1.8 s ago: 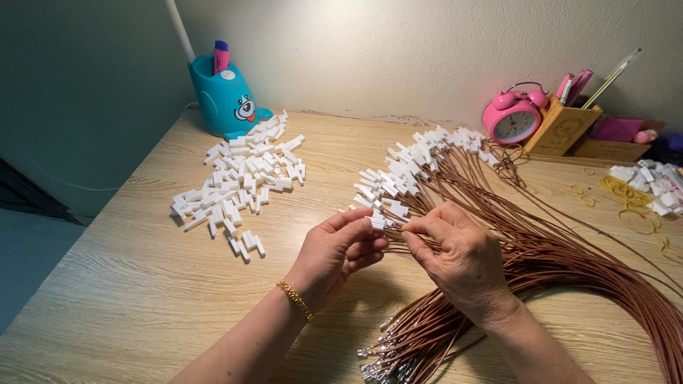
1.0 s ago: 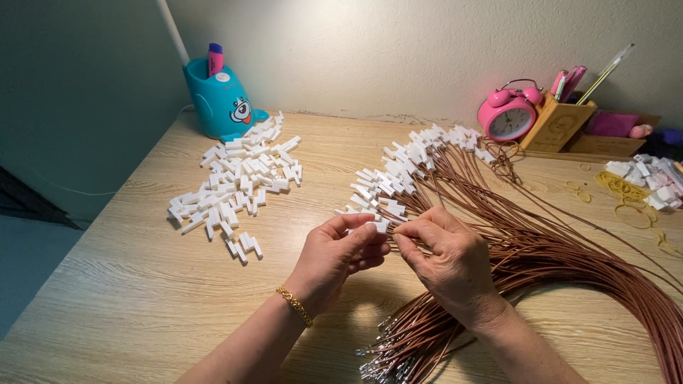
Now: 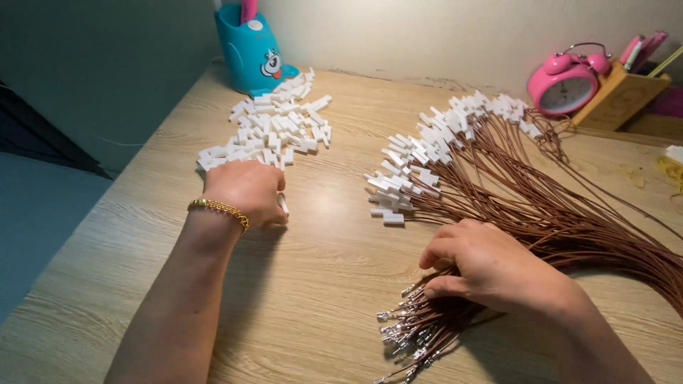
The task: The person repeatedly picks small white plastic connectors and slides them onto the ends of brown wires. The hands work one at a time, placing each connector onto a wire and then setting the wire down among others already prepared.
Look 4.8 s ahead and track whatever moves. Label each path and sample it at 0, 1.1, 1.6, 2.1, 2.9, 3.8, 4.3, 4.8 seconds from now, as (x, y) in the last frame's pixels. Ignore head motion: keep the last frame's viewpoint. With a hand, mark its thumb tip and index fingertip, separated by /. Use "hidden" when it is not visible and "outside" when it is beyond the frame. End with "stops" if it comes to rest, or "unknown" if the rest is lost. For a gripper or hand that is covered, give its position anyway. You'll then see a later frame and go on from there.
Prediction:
white plastic connector: (282, 204) (403, 195) (399, 184) (400, 195) (409, 203) (415, 217) stops
brown wire with metal terminal: hidden (440, 286) (443, 244) (457, 198) (459, 204) (457, 215) (442, 212) (428, 217)
left hand: (280, 220)/(279, 195) (401, 215)/(396, 187) (392, 191)/(391, 185) (401, 202)/(404, 184) (409, 208)/(412, 193) (415, 223)/(417, 208) (411, 219)/(414, 206) (417, 216)/(418, 211)
right hand: (424, 297)/(427, 273) (435, 289)/(438, 286) (423, 251)/(421, 246) (439, 212)/(434, 209) (440, 211)/(441, 208) (431, 218)/(432, 217) stops

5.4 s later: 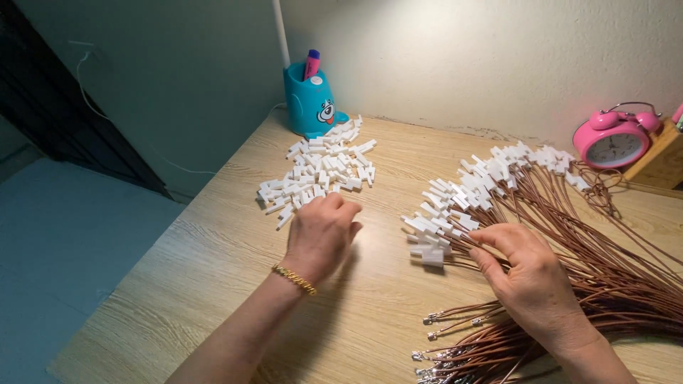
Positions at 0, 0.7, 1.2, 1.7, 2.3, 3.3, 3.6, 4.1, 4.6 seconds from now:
white plastic connector: (285, 231) (248, 226) (267, 243) stops
white plastic connector: hidden hidden hidden hidden (412, 207) (435, 227) (428, 222) (434, 222) (439, 224)
brown wire with metal terminal: hidden (453, 316) (458, 282) (456, 284) (464, 231) (470, 234) (482, 222) (479, 228) (478, 228)
left hand: (361, 227)/(353, 219) (291, 234)/(293, 228) (350, 199)/(330, 197) (347, 195)/(332, 193) (417, 207)/(411, 202) (439, 231)/(454, 217) (436, 227)/(441, 208) stops
right hand: (474, 253)/(471, 237) (452, 321)/(454, 314) (458, 282)/(466, 287) (453, 286)/(455, 294) (462, 234)/(460, 235) (466, 234)/(460, 235) (479, 224)/(478, 225) (475, 229)/(475, 231) (474, 231)/(475, 229)

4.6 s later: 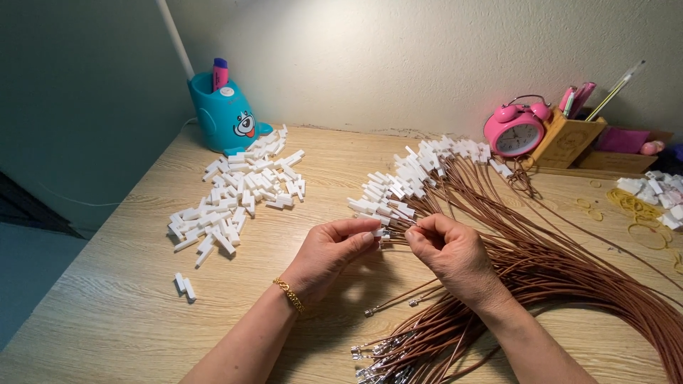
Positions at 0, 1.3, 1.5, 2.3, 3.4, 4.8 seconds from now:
white plastic connector: (375, 233) (373, 240) (375, 244) (364, 269) stops
brown wire with metal terminal: (412, 231) (402, 241) (399, 244) (390, 266) stops
white plastic connector: hidden hidden hidden hidden (284, 241) (369, 236)
left hand: (373, 236)/(378, 219) (385, 251)/(378, 213) (387, 253)/(379, 214) (223, 254)/(246, 237) (286, 246)/(282, 241) (363, 235)/(372, 228)
right hand: (408, 235)/(409, 234) (400, 244)/(401, 243) (397, 244)/(394, 243) (400, 246)/(394, 237) (401, 248)/(398, 245) (398, 240)/(394, 247)

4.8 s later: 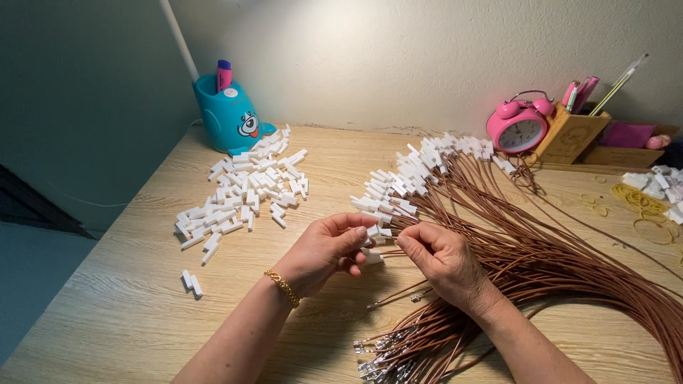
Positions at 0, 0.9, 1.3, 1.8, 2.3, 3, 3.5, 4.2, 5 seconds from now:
white plastic connector: (371, 231) (374, 238) (375, 240) (387, 248) (370, 257) stops
brown wire with metal terminal: (401, 238) (402, 244) (403, 246) (399, 250) (398, 257) hidden hidden hidden hidden
white plastic connector: hidden hidden hidden hidden (289, 201) (313, 199) (369, 230) (374, 238) (379, 245)
brown wire with metal terminal: hidden hidden hidden hidden (402, 295) (391, 295) (404, 235) (407, 238) (403, 246)
left hand: (366, 231)/(374, 224) (370, 239)/(377, 229) (371, 242)/(378, 233) (388, 248)/(392, 244) (296, 213)/(276, 203) (317, 207)/(310, 182) (371, 236)/(368, 214) (382, 250)/(381, 230) (388, 253)/(383, 240)
right hand: (400, 235)/(396, 243) (400, 244)/(401, 251) (400, 249)/(404, 256) (396, 252)/(399, 260) (400, 260)/(400, 259) (380, 293)/(396, 289) (403, 233)/(399, 238) (405, 236)/(404, 242) (399, 241)/(401, 248)

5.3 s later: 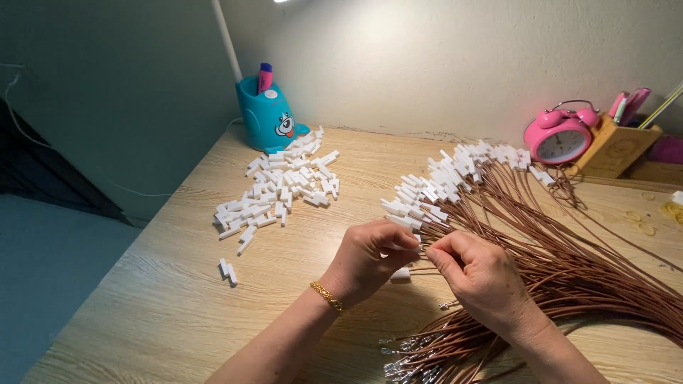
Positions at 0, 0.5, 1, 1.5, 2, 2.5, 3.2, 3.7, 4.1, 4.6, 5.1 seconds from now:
white plastic connector: (411, 250) (409, 252) (410, 250) (406, 242) (399, 235) (401, 238) (394, 230) (401, 232) (408, 239) (413, 245) (398, 243)
brown wire with metal terminal: (430, 252) (428, 255) (429, 252) (435, 250) (438, 243) (436, 245) (441, 240) (442, 237) (437, 245) (437, 246) (431, 249)
left hand: (420, 257)/(414, 251) (416, 250)/(410, 252) (415, 250)/(412, 248) (416, 254)/(413, 232) (409, 245)/(406, 215) (413, 251)/(410, 218) (406, 242)/(401, 210) (414, 248)/(407, 217) (422, 255)/(419, 226) (422, 262)/(421, 240) (326, 206)/(331, 189)
right hand: (429, 253)/(433, 259) (427, 253)/(430, 259) (429, 251)/(432, 259) (433, 256)/(436, 258) (435, 246)/(435, 246) (432, 248)/(432, 248) (442, 236)/(437, 249) (444, 237)/(440, 252) (436, 245)/(439, 256) (433, 248)/(438, 262) (437, 271)/(435, 269)

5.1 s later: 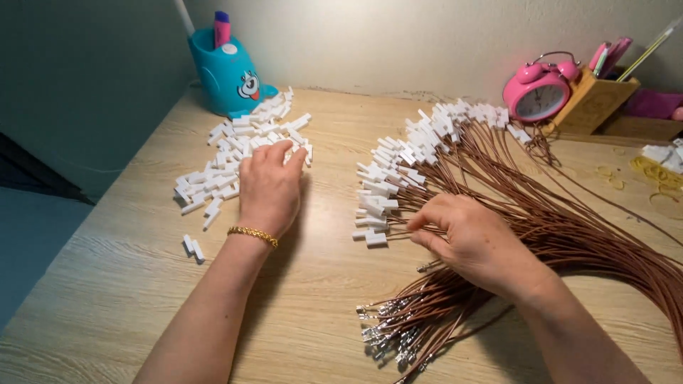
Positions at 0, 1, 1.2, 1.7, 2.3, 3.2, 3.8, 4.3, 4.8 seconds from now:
white plastic connector: (302, 153) (388, 201) (390, 206) (389, 209) (393, 213) (391, 213) (393, 212) (392, 216) (391, 221)
brown wire with metal terminal: hidden (433, 201) (430, 202) (428, 206) (426, 208) (425, 213) (421, 212) (419, 216) (424, 217)
left hand: (299, 173)/(303, 154) (393, 210)/(388, 192) (395, 215)/(393, 195) (389, 210)/(396, 195) (393, 212)/(403, 201) (401, 224)/(401, 201) (396, 222)/(403, 200) (399, 227)/(405, 204) (360, 195)/(349, 155)
right hand: (416, 236)/(414, 233) (432, 200)/(427, 199) (431, 198)/(423, 200) (425, 208)/(421, 207) (426, 211)/(423, 211) (424, 213)/(423, 214) (416, 212)/(415, 209) (417, 217)/(417, 219) (424, 219)/(423, 205)

